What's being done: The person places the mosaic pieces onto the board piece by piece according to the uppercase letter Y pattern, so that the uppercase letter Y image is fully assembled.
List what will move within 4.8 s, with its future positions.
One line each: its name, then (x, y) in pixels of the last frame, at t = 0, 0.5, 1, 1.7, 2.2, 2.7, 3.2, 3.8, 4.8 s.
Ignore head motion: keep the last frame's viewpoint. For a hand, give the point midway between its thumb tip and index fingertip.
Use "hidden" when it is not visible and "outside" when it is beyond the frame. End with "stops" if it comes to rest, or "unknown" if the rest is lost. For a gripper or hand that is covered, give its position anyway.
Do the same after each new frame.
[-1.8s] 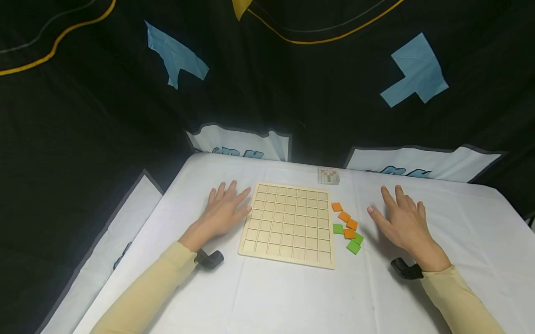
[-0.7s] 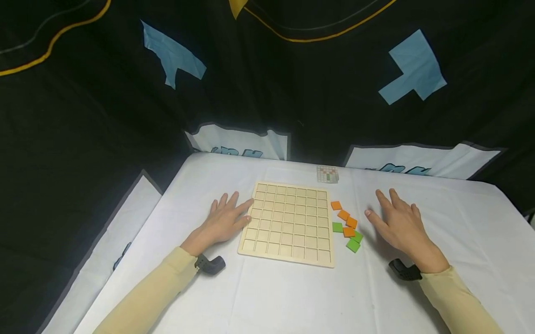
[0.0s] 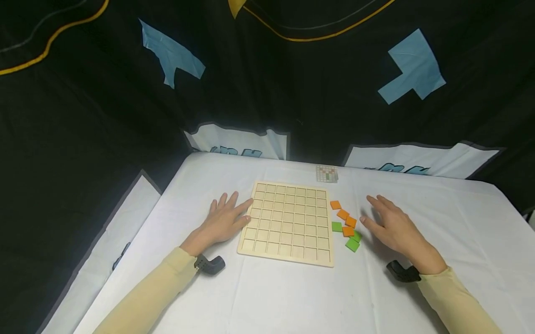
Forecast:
green square mosaic tile: (356, 237) (356, 237) (357, 236) (361, 231) (363, 233) (363, 234) (363, 234) (362, 233) (333, 222)
right hand: (354, 208) (347, 220) (344, 230) (345, 233) (349, 235) (348, 236) (348, 236) (347, 235) (320, 223)

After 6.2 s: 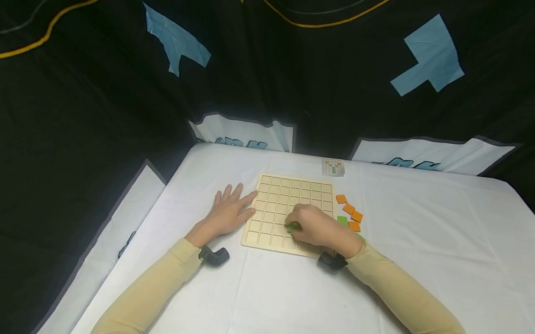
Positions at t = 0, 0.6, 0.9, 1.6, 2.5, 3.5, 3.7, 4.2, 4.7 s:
right hand: (280, 228) (279, 230) (278, 230) (278, 230) (298, 219) (331, 218) stops

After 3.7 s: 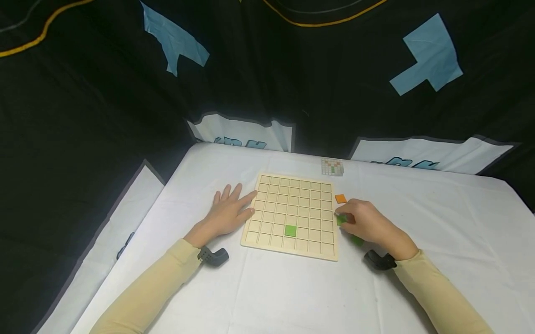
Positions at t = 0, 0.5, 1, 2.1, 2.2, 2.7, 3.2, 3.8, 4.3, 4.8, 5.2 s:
green square mosaic tile: (341, 220) (342, 220) (342, 220) (342, 219) (342, 219) (342, 218) (330, 217) (309, 218) (297, 217) (292, 218) (292, 218)
right hand: (329, 219) (328, 220) (328, 221) (329, 220) (329, 220) (329, 219) (318, 218) (297, 218) (286, 219) (279, 218) (279, 218)

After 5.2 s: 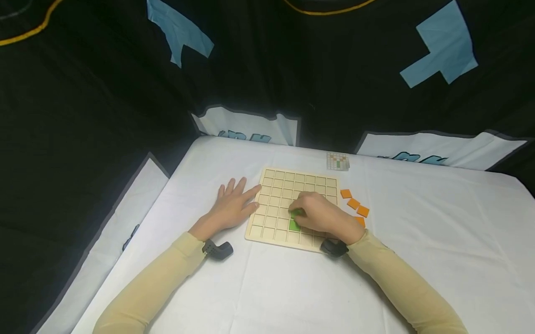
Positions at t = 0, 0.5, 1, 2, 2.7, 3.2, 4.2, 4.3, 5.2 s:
right hand: (283, 213) (283, 213) (282, 212) (291, 209) (324, 207) (346, 221) (347, 232) stops

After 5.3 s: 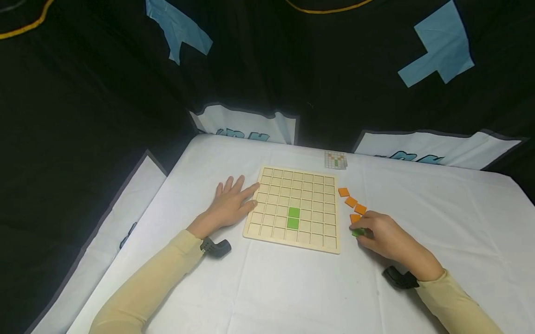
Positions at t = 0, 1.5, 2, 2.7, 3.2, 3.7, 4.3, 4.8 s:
green square mosaic tile: (359, 232) (343, 223) (324, 215) (307, 206) (302, 203) (297, 201) stops
right hand: (345, 233) (329, 224) (311, 216) (295, 208) (290, 203) (285, 200) stops

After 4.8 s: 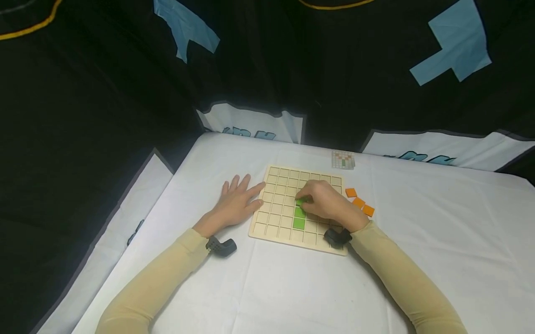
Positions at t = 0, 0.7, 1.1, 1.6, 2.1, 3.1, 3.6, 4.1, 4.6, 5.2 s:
right hand: (290, 200) (290, 200) (290, 200) (290, 200) (297, 195) (366, 199) (364, 201) (358, 205) (357, 208) (355, 210)

